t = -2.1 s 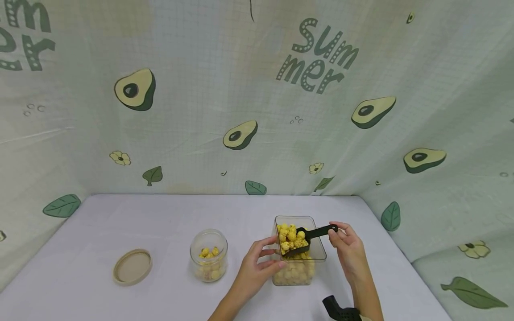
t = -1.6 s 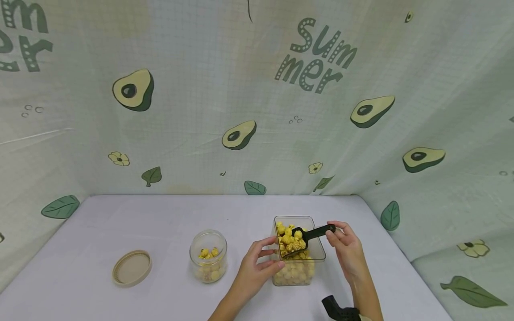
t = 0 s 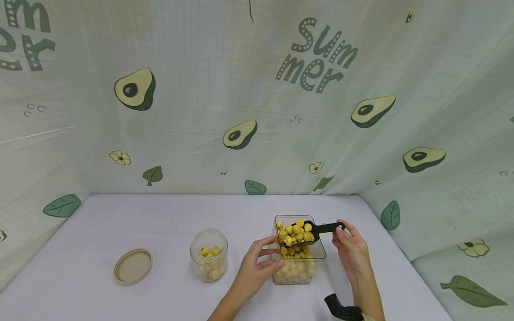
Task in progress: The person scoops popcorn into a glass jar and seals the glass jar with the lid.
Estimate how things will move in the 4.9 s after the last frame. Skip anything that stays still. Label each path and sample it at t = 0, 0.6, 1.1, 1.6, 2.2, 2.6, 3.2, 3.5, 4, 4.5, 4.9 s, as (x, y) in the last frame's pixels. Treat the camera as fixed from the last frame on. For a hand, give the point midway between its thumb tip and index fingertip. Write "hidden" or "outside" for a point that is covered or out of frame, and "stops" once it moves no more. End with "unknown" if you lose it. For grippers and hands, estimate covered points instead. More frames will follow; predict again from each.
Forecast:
black plastic scoop: (309, 232) (308, 232) (313, 228) (315, 223) (314, 221) (308, 220) (302, 220) (296, 221) (281, 224) (270, 226) (256, 223)
right hand: (341, 227) (338, 227) (344, 225) (350, 222) (347, 220) (342, 220) (336, 219) (330, 221) (316, 224) (304, 224) (289, 221)

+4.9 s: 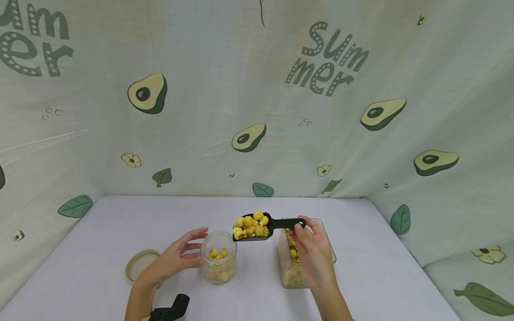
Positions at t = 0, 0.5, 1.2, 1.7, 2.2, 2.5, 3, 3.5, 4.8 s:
black plastic scoop: (266, 226) (257, 228) (255, 232) (254, 232) (254, 231) (250, 233) (247, 235) (256, 232) (331, 219)
right hand: (299, 224) (288, 223) (283, 225) (281, 225) (280, 225) (270, 228) (265, 231) (282, 229) (367, 215)

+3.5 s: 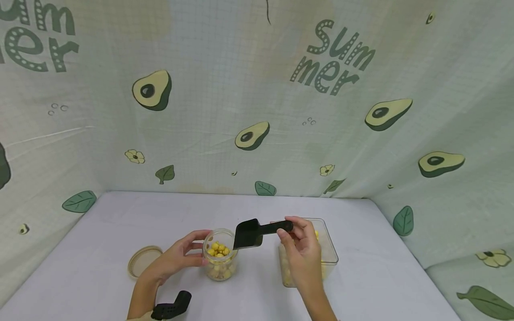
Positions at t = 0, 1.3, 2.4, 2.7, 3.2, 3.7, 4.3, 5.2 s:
black plastic scoop: (259, 231) (334, 219) (338, 225) (333, 229) (326, 234) (320, 237) (320, 236) (314, 237)
left hand: (209, 250) (207, 248) (256, 237) (274, 242) (286, 249) (293, 250) stops
right hand: (285, 228) (370, 216) (361, 216) (346, 218) (331, 220) (321, 224) (331, 222) (327, 223)

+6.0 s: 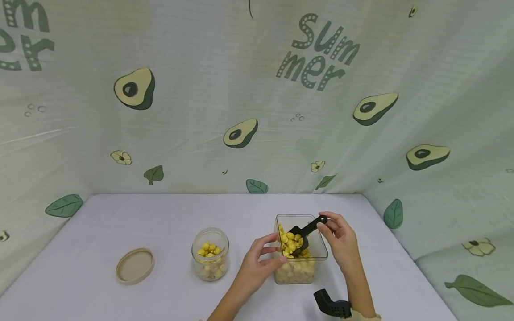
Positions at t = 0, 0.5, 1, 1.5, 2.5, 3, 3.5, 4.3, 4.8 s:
right hand: (321, 221) (322, 223) (323, 222) (329, 222) (331, 219) (327, 219) (334, 220) (332, 224) (333, 228)

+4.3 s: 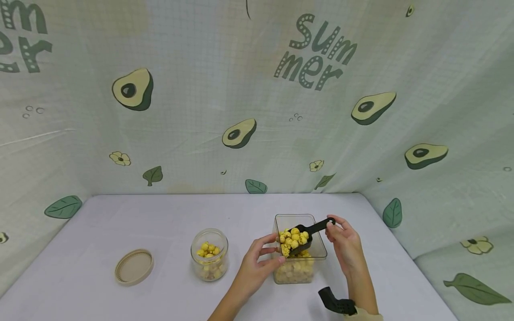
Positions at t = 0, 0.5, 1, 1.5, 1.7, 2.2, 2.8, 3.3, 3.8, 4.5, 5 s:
black plastic scoop: (306, 234) (307, 237) (308, 236) (309, 239) (309, 238) (310, 237) (311, 238) (310, 233) (309, 231) (313, 228) (315, 223)
right hand: (330, 223) (331, 227) (335, 229) (337, 235) (337, 235) (338, 233) (338, 235) (339, 232) (338, 230) (345, 228) (348, 223)

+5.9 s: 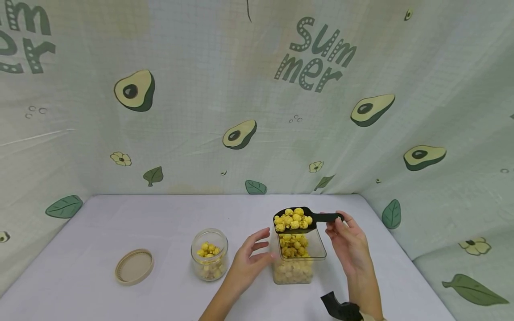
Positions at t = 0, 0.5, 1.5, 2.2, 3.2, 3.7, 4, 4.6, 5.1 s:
black plastic scoop: (307, 218) (299, 217) (268, 221) (251, 226) (247, 230) (246, 231) (243, 233) stops
left hand: (274, 244) (244, 230) (199, 241) (199, 250) stops
right hand: (340, 219) (333, 217) (301, 220) (283, 225) (277, 228) (273, 230) (270, 232) (266, 233) (264, 236)

